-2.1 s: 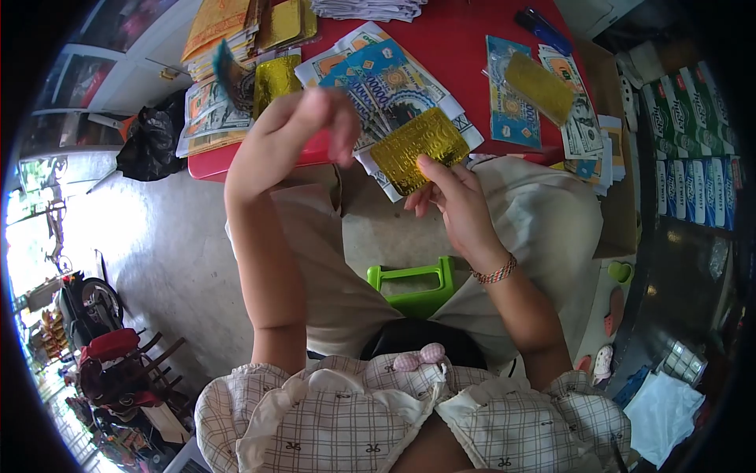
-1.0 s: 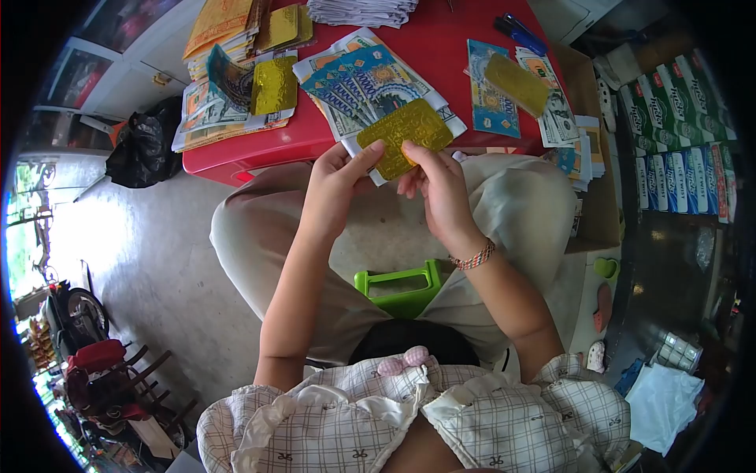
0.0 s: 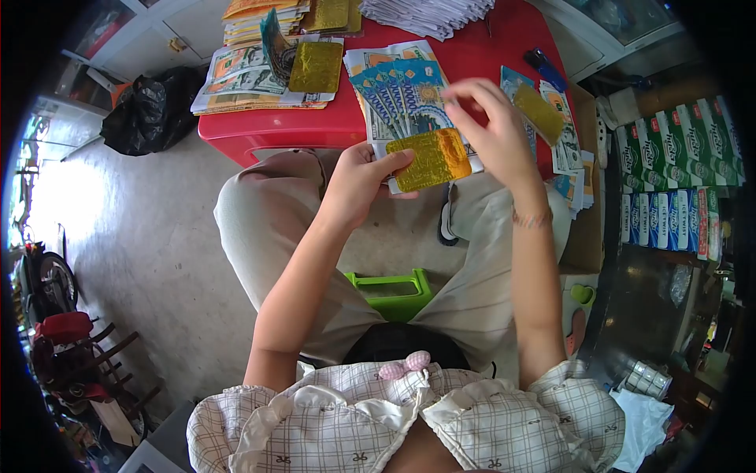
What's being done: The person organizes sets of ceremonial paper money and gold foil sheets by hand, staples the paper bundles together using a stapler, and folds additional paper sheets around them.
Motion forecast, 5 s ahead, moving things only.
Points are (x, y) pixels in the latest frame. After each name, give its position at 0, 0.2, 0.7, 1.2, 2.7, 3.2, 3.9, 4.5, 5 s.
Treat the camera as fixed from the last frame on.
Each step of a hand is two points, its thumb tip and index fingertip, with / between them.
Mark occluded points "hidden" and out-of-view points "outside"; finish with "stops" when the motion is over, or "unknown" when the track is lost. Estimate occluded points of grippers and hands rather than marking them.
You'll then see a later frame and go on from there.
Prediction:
right hand: (456, 104)/(456, 97) (411, 99)/(398, 75) (407, 107)/(398, 98) (408, 109)/(399, 100) (470, 451)/(436, 458) (469, 441)/(437, 450) (476, 430)/(458, 426) (476, 434)/(456, 429) (480, 424)/(458, 411)

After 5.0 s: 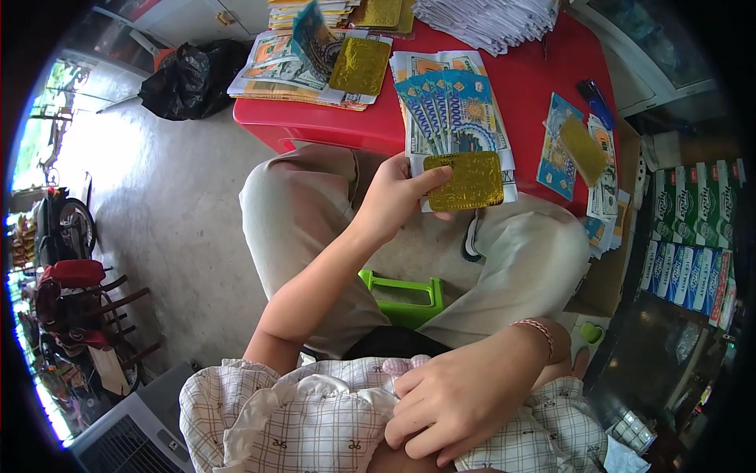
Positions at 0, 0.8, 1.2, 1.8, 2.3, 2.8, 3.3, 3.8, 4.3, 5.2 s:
fanned paper money bundle with gold foil: (452, 129) (460, 132) (445, 116) (441, 118) (468, 133) (473, 149) (451, 152) (458, 154) (457, 150) (458, 156)
blue stapler: (595, 103) (595, 103) (595, 103) (595, 103) (595, 103) (595, 103) (595, 103) (595, 103) (598, 102) (448, 278)
left hand: (449, 170)/(450, 165) (436, 169)/(427, 161) (421, 153)/(417, 152) (413, 159)/(410, 155) (450, 175)/(447, 171) (451, 191)/(450, 181) (449, 195)/(449, 183) (448, 196)/(449, 184) (446, 196)/(452, 181) (444, 190)/(448, 179)
right hand: (453, 457)/(435, 442) (518, 448)/(502, 440) (555, 431)/(538, 425) (560, 435)/(549, 431) (537, 440)/(521, 437) (516, 129)/(502, 121) (461, 146)/(462, 136) (464, 131)/(467, 111) (600, 105)/(616, 100) (448, 295)/(448, 288)

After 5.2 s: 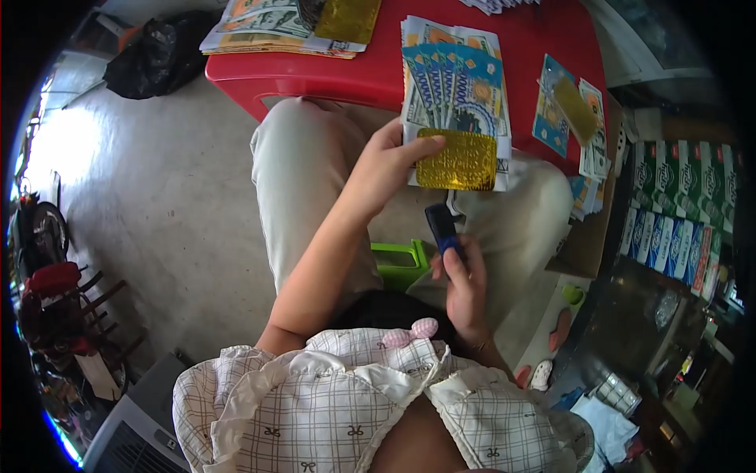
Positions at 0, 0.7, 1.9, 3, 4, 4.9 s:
fanned paper money bundle with gold foil: (456, 104) (456, 112) (452, 114) (452, 114) (448, 111) (440, 98)
blue stapler: (445, 233) (467, 175) (467, 172) (470, 178) (458, 182) (482, 259)
left hand: (443, 138)/(444, 128) (448, 148)/(445, 139) (450, 149)/(450, 144) (451, 152)/(451, 145) (464, 156)/(460, 146) (452, 141)/(443, 125)
right hand: (447, 251)/(445, 244) (464, 188)/(465, 176) (463, 185)/(459, 172) (469, 186)/(471, 167) (455, 187)/(457, 168) (490, 294)/(480, 257)

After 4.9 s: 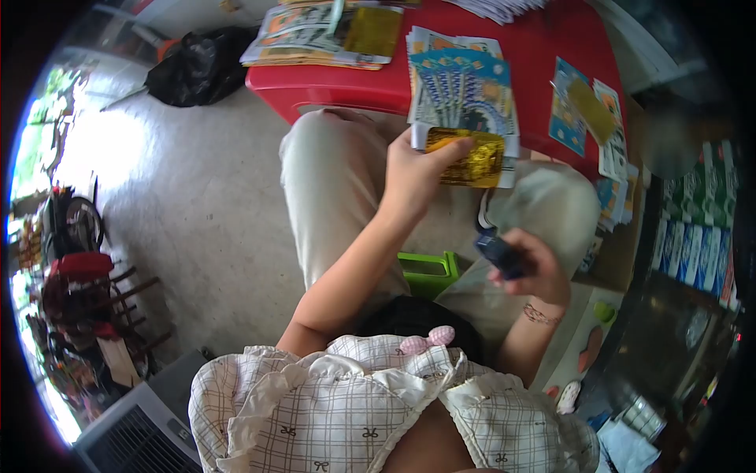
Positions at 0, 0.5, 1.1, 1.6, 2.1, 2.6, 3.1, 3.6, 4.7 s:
fanned paper money bundle with gold foil: (462, 106) (479, 72) stops
paper money bundle with yellow backing: (328, 33) (328, 33) (324, 32) (328, 33) (327, 31) (326, 36) (319, 14) (232, 30) (441, 42)
blue stapler: (501, 254) (537, 239) (383, 64) (403, 77) (408, 74) (408, 72) (412, 71) (409, 71) (551, 52)
left hand: (468, 141)/(461, 128) (318, 62)/(318, 69) (249, 53)/(243, 59) (252, 49)/(245, 62) (249, 17)/(246, 30) (256, 45)/(247, 55) (249, 15)/(258, 22) (143, 71)/(154, 41) outside
right hand: (507, 288)/(500, 253) (547, 266)/(531, 227) (396, 93)/(402, 72) (408, 100)/(413, 82) (412, 89)/(416, 78) (412, 87)/(415, 73) (416, 88)/(418, 73) (414, 86)/(417, 74) (543, 59)/(560, 59)

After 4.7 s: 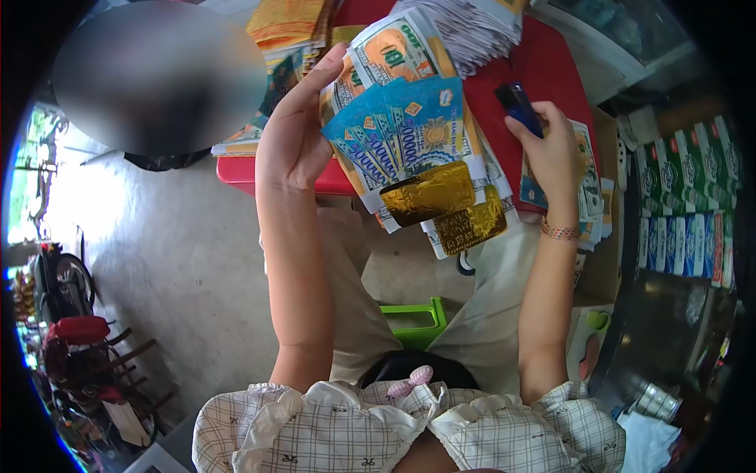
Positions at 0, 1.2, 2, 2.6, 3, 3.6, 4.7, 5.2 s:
paper money bundle with yellow backing: (404, 121) (432, 175) (433, 151) (451, 180) (464, 169) (449, 175) (443, 174) (414, 151)
blue stapler: (519, 110) (526, 136) (503, 119) (514, 100) (549, 102) (559, 101) (465, 161) (442, 144)
left hand: (318, 63)/(346, 45) (395, 91)/(386, 78) (404, 79)/(395, 65) (418, 184)/(364, 87) (444, 169)/(449, 164) (444, 226)/(489, 201) (419, 231)/(415, 139) (379, 177)/(348, 108)
right hand: (510, 119)/(527, 113) (475, 120)/(491, 105) (496, 121)/(508, 106) (509, 101)/(519, 93) (565, 98)/(553, 96) (574, 102)/(563, 93) (463, 139)/(467, 122) (471, 120)/(456, 115)

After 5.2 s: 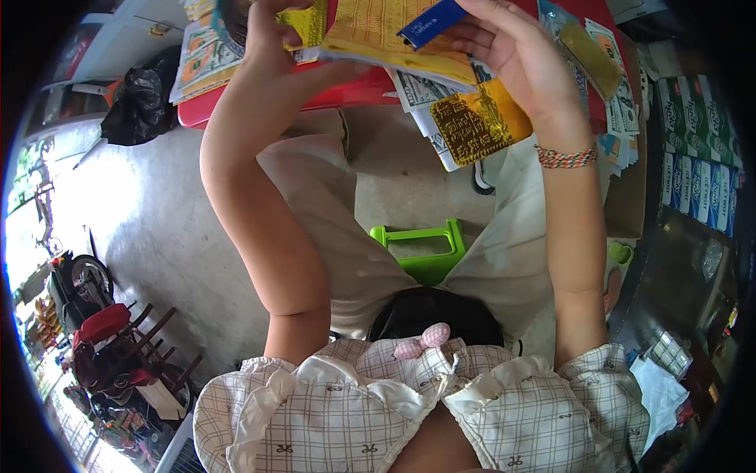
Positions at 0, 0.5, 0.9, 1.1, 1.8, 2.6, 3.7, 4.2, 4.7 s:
paper money bundle with yellow backing: (396, 35) (338, 16) (283, 11) (315, 14) outside outside outside outside outside
blue stapler: (432, 22) (396, 18) outside (589, 32) (547, 34) (584, 64) (571, 55) (572, 62) (616, 55)
left hand: (353, 73)/(305, 5) (308, 48)/outside (215, 29)/outside (226, 10)/outside unknown
right hand: outside (435, 1)/outside (610, 21)/outside (635, 47)/outside (601, 49)/(585, 15) (628, 100)/(606, 9) (599, 104)/(582, 17) (577, 105)/(595, 28) (663, 116)/(629, 14)

